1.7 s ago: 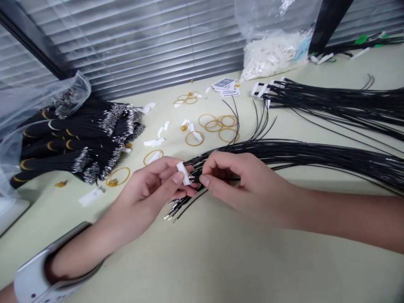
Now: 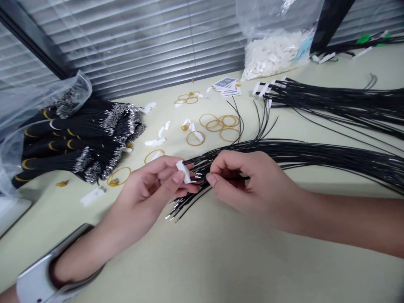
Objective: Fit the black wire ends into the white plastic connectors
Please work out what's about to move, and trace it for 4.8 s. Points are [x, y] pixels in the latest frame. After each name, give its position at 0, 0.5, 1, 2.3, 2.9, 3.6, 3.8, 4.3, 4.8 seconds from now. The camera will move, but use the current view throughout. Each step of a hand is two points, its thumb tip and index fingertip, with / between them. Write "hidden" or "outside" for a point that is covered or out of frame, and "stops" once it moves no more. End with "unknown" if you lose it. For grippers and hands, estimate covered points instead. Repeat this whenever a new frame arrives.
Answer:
left hand: [188, 173]/[193, 176] [191, 175]/[196, 175] [189, 172]/[195, 172] [190, 179]/[196, 175] [188, 182]/[193, 176] [188, 177]/[193, 175] [187, 176]/[192, 176] [187, 177]/[196, 174] [190, 177]/[196, 174]
right hand: [212, 180]/[221, 188] [209, 182]/[215, 189] [208, 180]/[214, 187] [213, 186]/[209, 193] [212, 183]/[207, 190] [214, 186]/[207, 189] [213, 185]/[210, 189] [210, 180]/[203, 183] [214, 178]/[202, 183]

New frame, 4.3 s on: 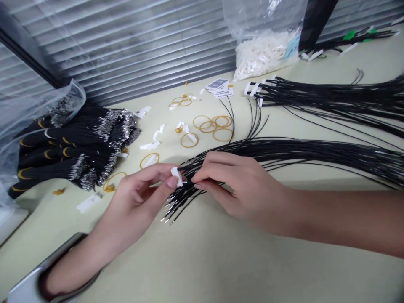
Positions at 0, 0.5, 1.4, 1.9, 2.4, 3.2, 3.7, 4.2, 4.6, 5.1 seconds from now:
left hand: [179, 180]/[187, 176] [182, 180]/[188, 176] [183, 180]/[188, 177] [180, 177]/[180, 175] [179, 177]/[182, 177] [181, 181]/[181, 178] [182, 182]/[181, 182] [181, 186]/[181, 190] [177, 180]/[179, 175] [175, 176]/[176, 173]
right hand: [201, 181]/[195, 185] [205, 179]/[194, 185] [208, 192]/[208, 196] [210, 191]/[203, 195] [213, 174]/[208, 182] [209, 179]/[201, 183] [207, 182]/[204, 186] [206, 185]/[201, 190] [203, 195]/[202, 198] [200, 178]/[198, 182]

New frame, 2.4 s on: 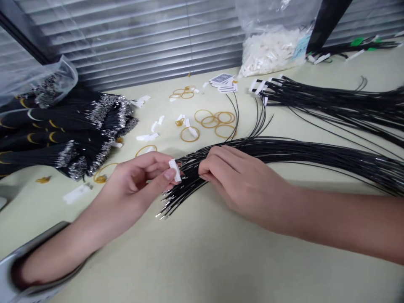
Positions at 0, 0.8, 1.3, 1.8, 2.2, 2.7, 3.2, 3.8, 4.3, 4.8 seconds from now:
white plastic connector with black wires: [175, 170] [176, 172] [177, 175] [178, 179] [172, 173] [170, 170] [171, 171] [171, 172] [173, 177] [172, 176]
left hand: [178, 172]/[181, 171] [180, 175]/[180, 173] [181, 177]/[180, 177] [180, 181]/[180, 185] [176, 175]/[179, 169] [174, 171]/[175, 167] [174, 172]/[176, 167] [174, 174]/[176, 169] [176, 178]/[177, 174] [174, 176]/[176, 173]
right hand: [215, 171]/[208, 179] [211, 176]/[201, 179] [209, 179]/[204, 183] [208, 182]/[201, 187] [202, 192]/[201, 195] [201, 173]/[198, 177] [205, 164]/[202, 169] [205, 166]/[203, 171] [207, 163]/[205, 173] [208, 168]/[204, 176]

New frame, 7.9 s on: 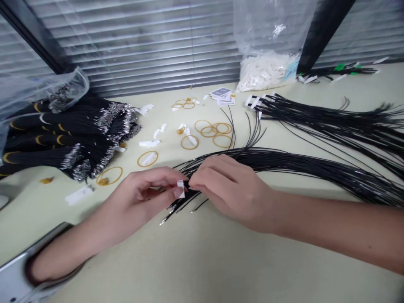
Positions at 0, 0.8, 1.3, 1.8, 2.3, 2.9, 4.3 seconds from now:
white plastic connector with black wires: [181, 189] [170, 146] [190, 64] [162, 71] hidden hidden [277, 98]
left hand: [182, 190]/[190, 189] [197, 165]/[194, 155] [183, 162]/[186, 171] [182, 180]/[172, 131] [216, 177]/[206, 152] [200, 176]/[195, 145] [180, 208]/[193, 184]
right hand: [201, 181]/[195, 187] [184, 154]/[203, 157] [185, 49]/[208, 71] unknown

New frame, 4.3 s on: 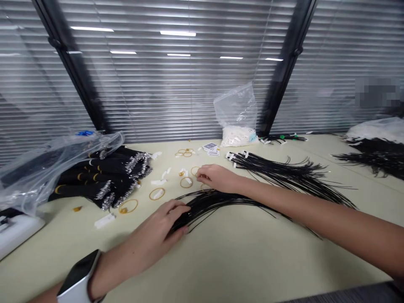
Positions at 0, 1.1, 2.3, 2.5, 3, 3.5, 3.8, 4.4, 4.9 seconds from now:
white plastic connector: hidden [170, 191] [180, 201] [182, 199] [170, 202] [172, 201] [173, 201] [177, 205] [179, 205]
left hand: [185, 225]/[193, 210] [171, 189]/[172, 190] [174, 180]/[175, 182] [183, 204]/[182, 204] [171, 198]/[169, 202] [173, 200]/[174, 196] [173, 202]/[176, 196] [175, 207]/[178, 199] [176, 207]/[181, 203]
right hand: [197, 180]/[201, 182] [172, 197]/[175, 189] [182, 204]/[184, 205] [182, 203]/[185, 206] [183, 226]/[185, 228] [188, 199]/[187, 203] [189, 198]/[189, 203] [189, 200]/[189, 204] [190, 202]/[188, 206]

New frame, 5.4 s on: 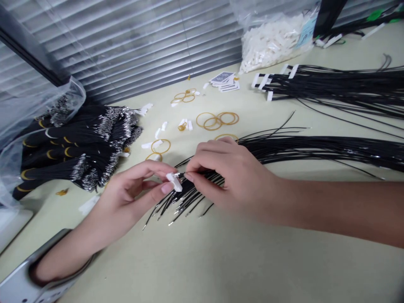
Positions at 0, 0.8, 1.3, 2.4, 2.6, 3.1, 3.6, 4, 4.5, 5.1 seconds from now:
white plastic connector: [174, 182] [175, 184] [176, 186] [179, 190] [174, 184] [175, 181] [174, 179] [174, 181] stops
left hand: [170, 184]/[178, 178] [171, 185]/[179, 178] [172, 188]/[180, 181] [176, 192]/[184, 185] [173, 185]/[180, 178] [174, 184]/[179, 180] [173, 181]/[177, 177] [173, 184]/[179, 178] [173, 186]/[181, 180] [171, 187]/[179, 180]
right hand: [192, 173]/[193, 181] [191, 173]/[196, 183] [192, 175]/[195, 184] [190, 182]/[194, 189] [190, 178]/[192, 185] [191, 173]/[194, 179] stops

